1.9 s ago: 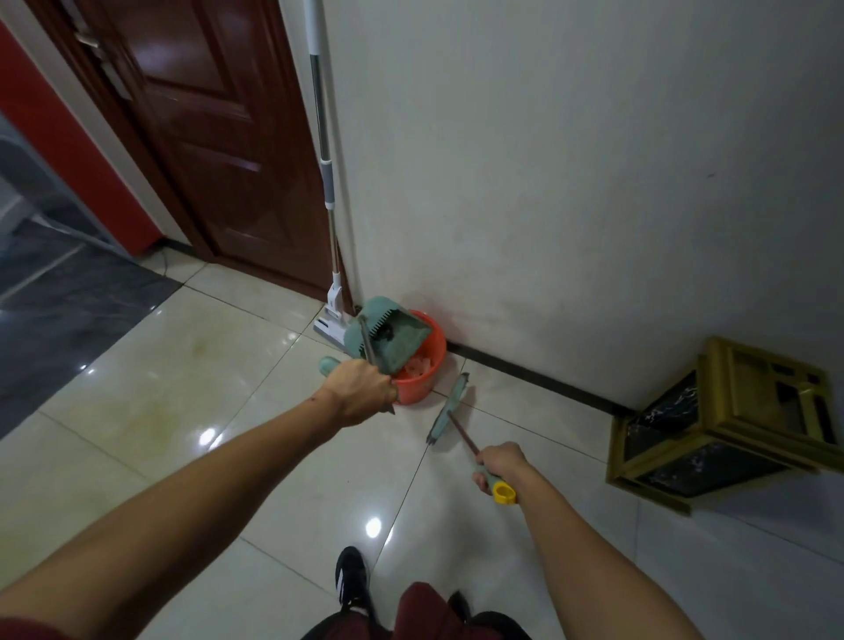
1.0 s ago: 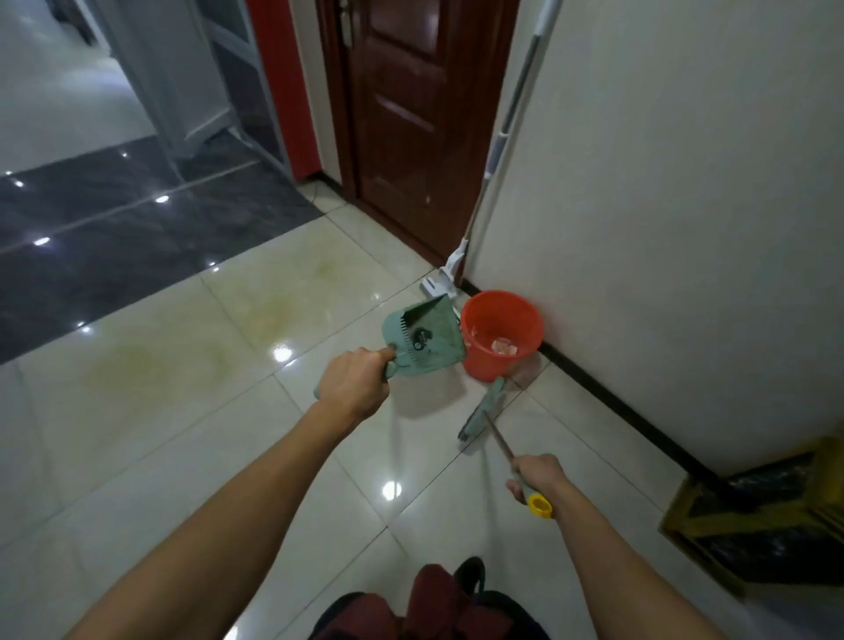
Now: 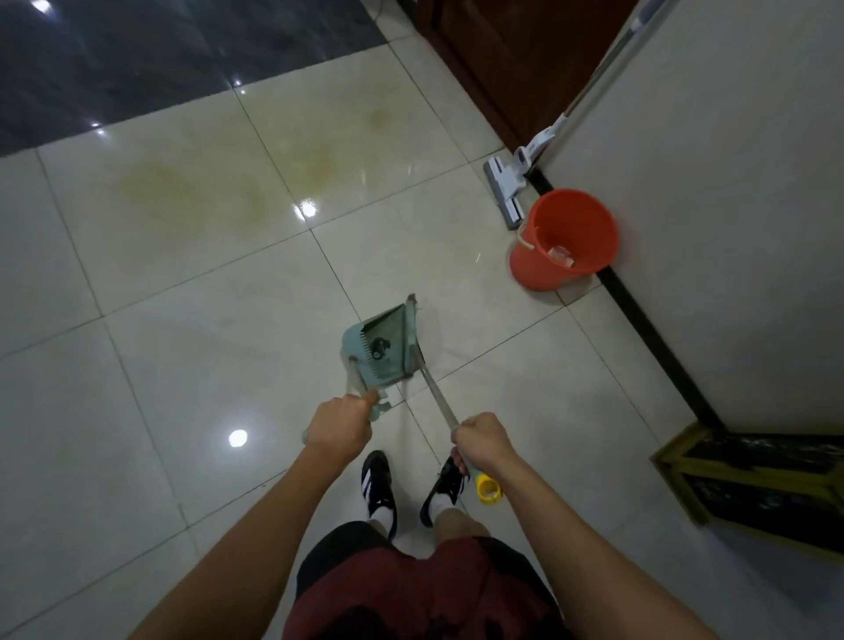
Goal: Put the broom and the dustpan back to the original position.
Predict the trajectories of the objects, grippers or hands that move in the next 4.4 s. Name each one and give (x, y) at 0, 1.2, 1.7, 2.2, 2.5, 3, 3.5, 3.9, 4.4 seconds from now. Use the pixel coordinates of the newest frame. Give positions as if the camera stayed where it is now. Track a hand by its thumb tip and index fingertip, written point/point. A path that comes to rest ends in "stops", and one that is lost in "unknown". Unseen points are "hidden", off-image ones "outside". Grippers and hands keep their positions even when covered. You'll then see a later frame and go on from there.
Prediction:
green long-handled dustpan: (380, 347) (413, 348) (407, 346) (403, 342) (399, 335) (457, 357) (645, 391) (753, 373) (796, 314)
green broom with yellow handle tip: (439, 397) (442, 425) (429, 421) (419, 409) (408, 392) (433, 361) (594, 345) (699, 323) (757, 296)
left hand: (356, 415)/(373, 394) (422, 469)/(431, 416) (426, 474)/(441, 421) (415, 458)/(437, 433) (415, 429)/(421, 407) (446, 368)/(440, 363) (638, 362)/(631, 357) (759, 342)/(741, 334) (805, 295)/(793, 292)
right hand: (462, 442)/(457, 448) (471, 482)/(463, 480) (448, 488)/(447, 488) (468, 452)/(461, 469) (478, 460)/(480, 453) (524, 435)/(526, 421) (697, 424)/(694, 412) (796, 417)/(792, 404) (824, 361)/(824, 358)

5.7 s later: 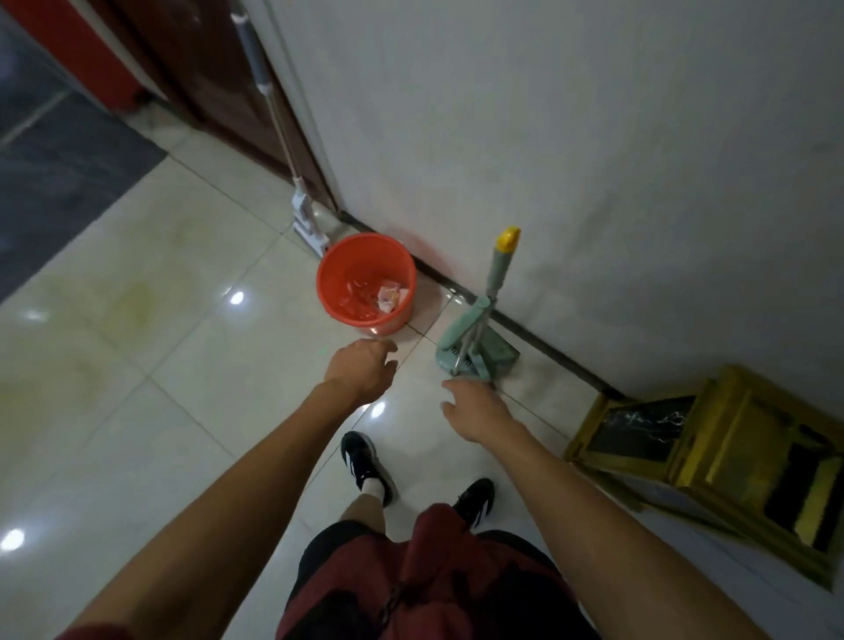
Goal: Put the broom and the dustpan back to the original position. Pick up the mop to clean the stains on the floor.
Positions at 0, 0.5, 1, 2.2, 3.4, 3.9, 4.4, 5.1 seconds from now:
white sponge mop with metal pole: (261, 79) (261, 79) (261, 79) (229, 4) (106, 194) (111, 304) (138, 349) (151, 373)
left hand: (395, 359)/(393, 346) (199, 343)/(202, 331) (156, 246)/(164, 242) (227, 16)/(244, 13) (118, 206)/(129, 202) (125, 312)/(136, 304) (157, 352)/(157, 349) (176, 368)/(176, 363)
right hand: (445, 400)/(446, 380) (275, 345)/(283, 328) (249, 243)/(257, 246) outside unknown

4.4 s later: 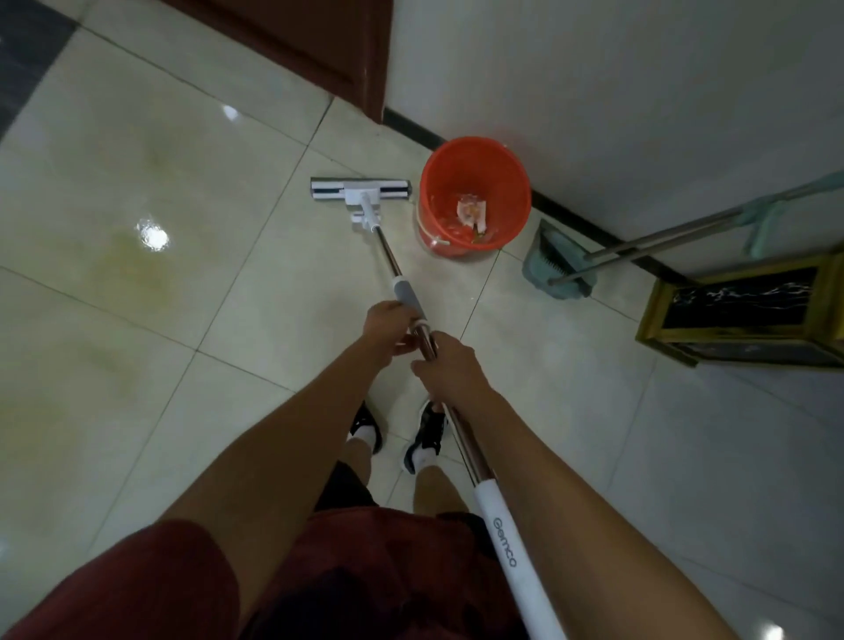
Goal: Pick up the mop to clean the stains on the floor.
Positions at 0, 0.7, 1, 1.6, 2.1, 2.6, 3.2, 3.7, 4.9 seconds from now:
white sponge mop with metal pole: (418, 321) (425, 343) (402, 366) (224, 464) (82, 569) outside outside outside outside
left hand: (417, 319)/(417, 316) (435, 333)/(422, 327) (411, 356)/(395, 353) (228, 454)/(220, 455) (73, 560)/(72, 563) outside outside outside outside
right hand: (420, 362)/(425, 348) (443, 393)/(444, 379) (435, 416)/(428, 402) (275, 503)/(245, 495) (99, 606)/(80, 600) outside outside outside outside

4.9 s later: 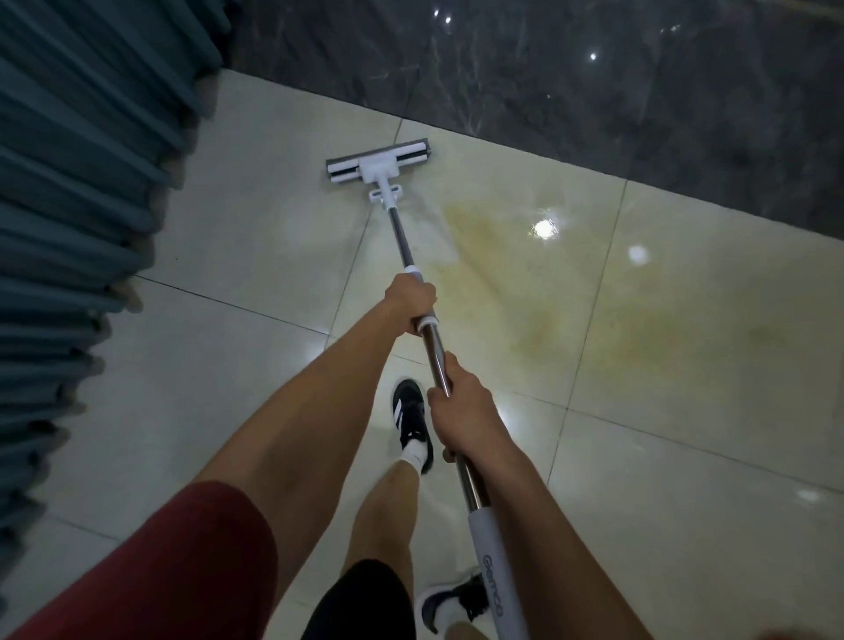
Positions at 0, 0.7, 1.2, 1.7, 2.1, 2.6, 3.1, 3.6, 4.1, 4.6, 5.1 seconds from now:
white sponge mop with metal pole: (425, 314) (536, 537) (512, 403) (492, 196) (499, 176) (535, 325) (606, 550) (602, 481) (613, 276) (641, 180) (629, 306)
left hand: (429, 295)/(428, 296) (536, 501)/(526, 486) (519, 385)/(504, 365) (498, 200)/(494, 198) (502, 174)/(499, 180) (537, 315)/(531, 314) (602, 519)/(589, 505) (600, 456)/(595, 450) (617, 280)/(603, 266) (649, 183)/(635, 179) (636, 310)/(624, 305)
right hand: (439, 385)/(442, 347) outside/(557, 620) (521, 497)/(523, 457) (495, 245)/(495, 231) (505, 216)/(503, 206) (540, 398)/(541, 370) outside/(614, 634) (607, 572)/(605, 541) (610, 328)/(609, 314) (640, 216)/(636, 213) (622, 356)/(619, 341)

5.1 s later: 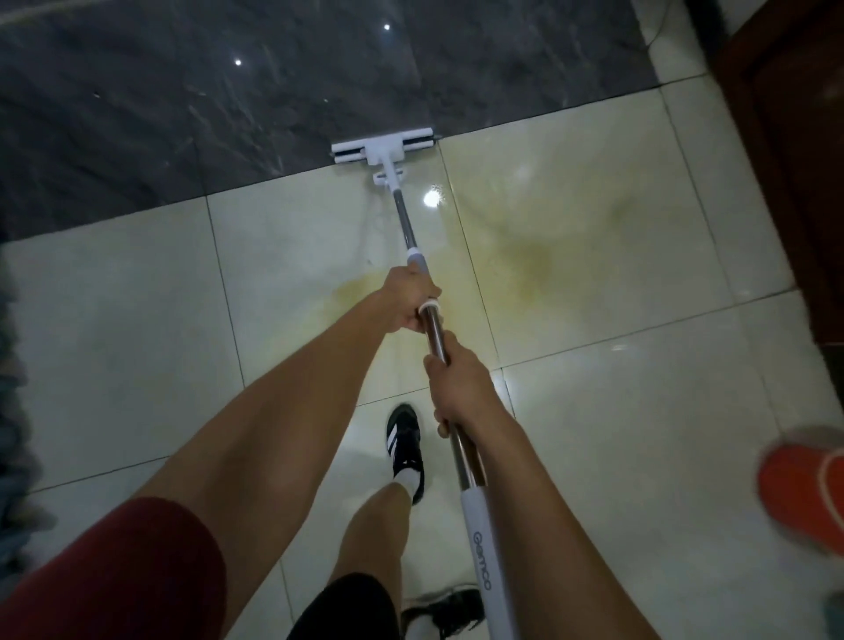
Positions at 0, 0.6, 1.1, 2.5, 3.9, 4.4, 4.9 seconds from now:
white sponge mop with metal pole: (426, 297) (531, 547) (542, 494) (541, 276) (641, 414) (664, 184) (682, 218)
left hand: (440, 292)/(432, 292) (542, 532)/(527, 517) (548, 480)/(535, 464) (547, 274)/(536, 279) (643, 404)/(627, 395) (669, 189)/(652, 188) (680, 224)/(666, 223)
right hand: (432, 354)/(429, 337) outside/(535, 614) (553, 585)/(546, 560) (542, 335)/(536, 319) (652, 491)/(645, 472) (663, 221)/(657, 219) (689, 270)/(684, 250)

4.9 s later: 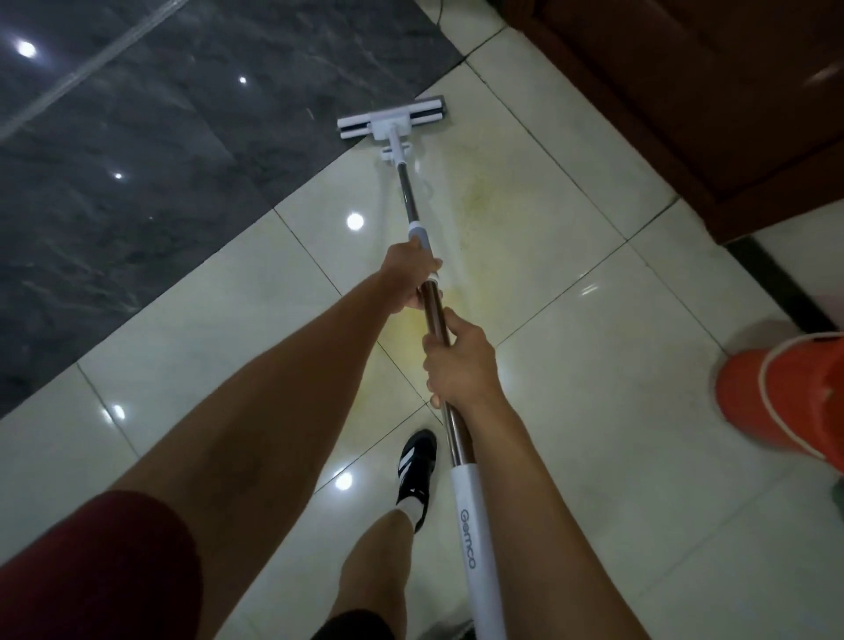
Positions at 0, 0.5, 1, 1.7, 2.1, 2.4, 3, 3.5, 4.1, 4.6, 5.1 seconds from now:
white sponge mop with metal pole: (426, 268) (552, 479) (643, 574) (580, 245) (546, 86) (577, 125) (759, 390) (832, 460) (754, 271) (771, 288) outside
left hand: (442, 263)/(433, 262) (554, 450)/(554, 458) (637, 543)/(613, 505) (584, 244)/(567, 244) (555, 89)/(539, 97) (579, 126)/(575, 136) (771, 382)/(736, 371) (805, 438)/(795, 443) (753, 273)/(737, 270) (764, 286)/(744, 287) (843, 447)/(812, 443)
right hand: (434, 335)/(426, 312) (573, 590)/(554, 561) outside (611, 305)/(594, 283) (566, 124)/(554, 118) (605, 161)/(594, 155) (821, 479)/(787, 442) outside (805, 327)/(773, 307) (833, 374)/(808, 330) outside

